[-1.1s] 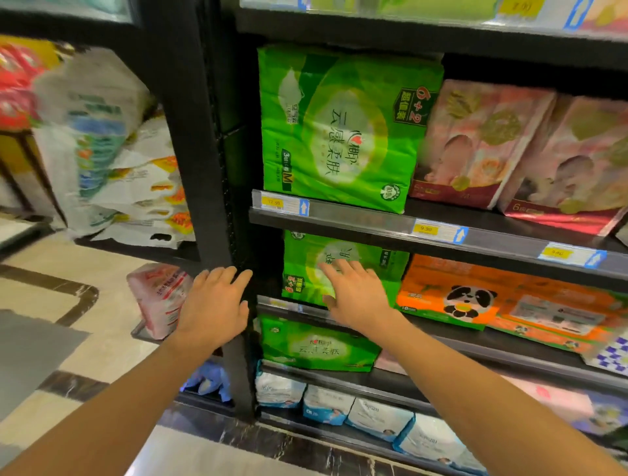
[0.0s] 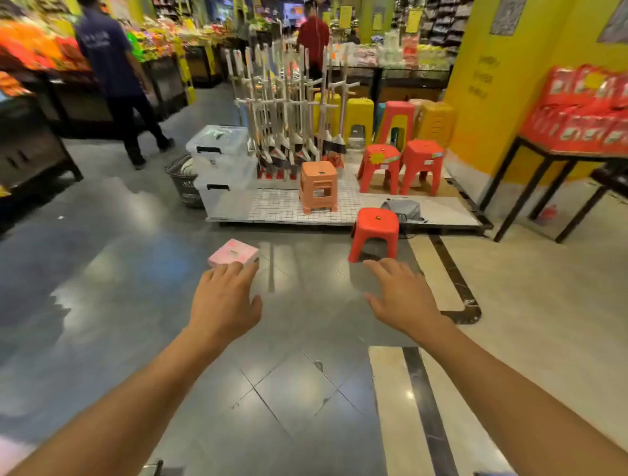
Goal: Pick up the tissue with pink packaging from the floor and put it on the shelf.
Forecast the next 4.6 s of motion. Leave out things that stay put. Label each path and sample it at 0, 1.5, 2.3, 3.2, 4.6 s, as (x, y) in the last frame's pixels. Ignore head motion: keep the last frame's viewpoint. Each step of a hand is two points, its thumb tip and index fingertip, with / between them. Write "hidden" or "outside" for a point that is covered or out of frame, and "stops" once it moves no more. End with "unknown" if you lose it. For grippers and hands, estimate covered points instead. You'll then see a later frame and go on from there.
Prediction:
pink Cotton Soft tissue pack: (234, 254) (234, 254) (234, 254) (230, 250) (109, 94)
left hand: (256, 304)/(252, 275) (205, 180)/(201, 178) (215, 215)/(211, 212) (226, 250)/(217, 259) (126, 105)/(95, 94)
right hand: (365, 296)/(366, 262) (244, 180)/(245, 174) (238, 216)/(239, 215) (238, 245)/(240, 246) (123, 104)/(93, 83)

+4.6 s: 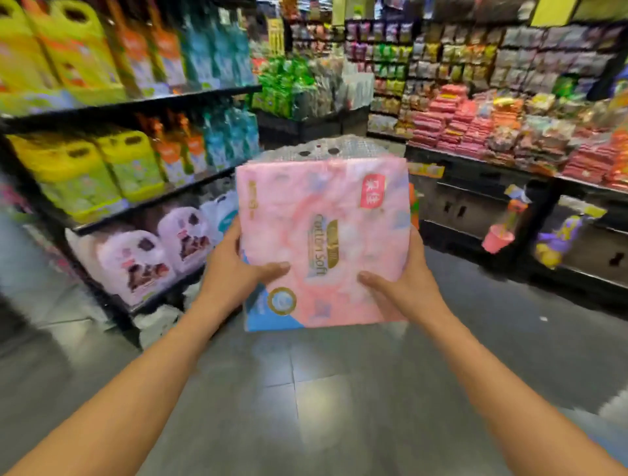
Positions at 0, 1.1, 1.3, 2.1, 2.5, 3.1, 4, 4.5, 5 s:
pink Cotton Soft tissue pack: (325, 240) outside outside outside outside outside outside outside outside
left hand: (289, 268)/(260, 216) outside outside outside outside outside outside outside outside
right hand: (359, 275)/(396, 221) outside outside outside outside outside outside outside outside

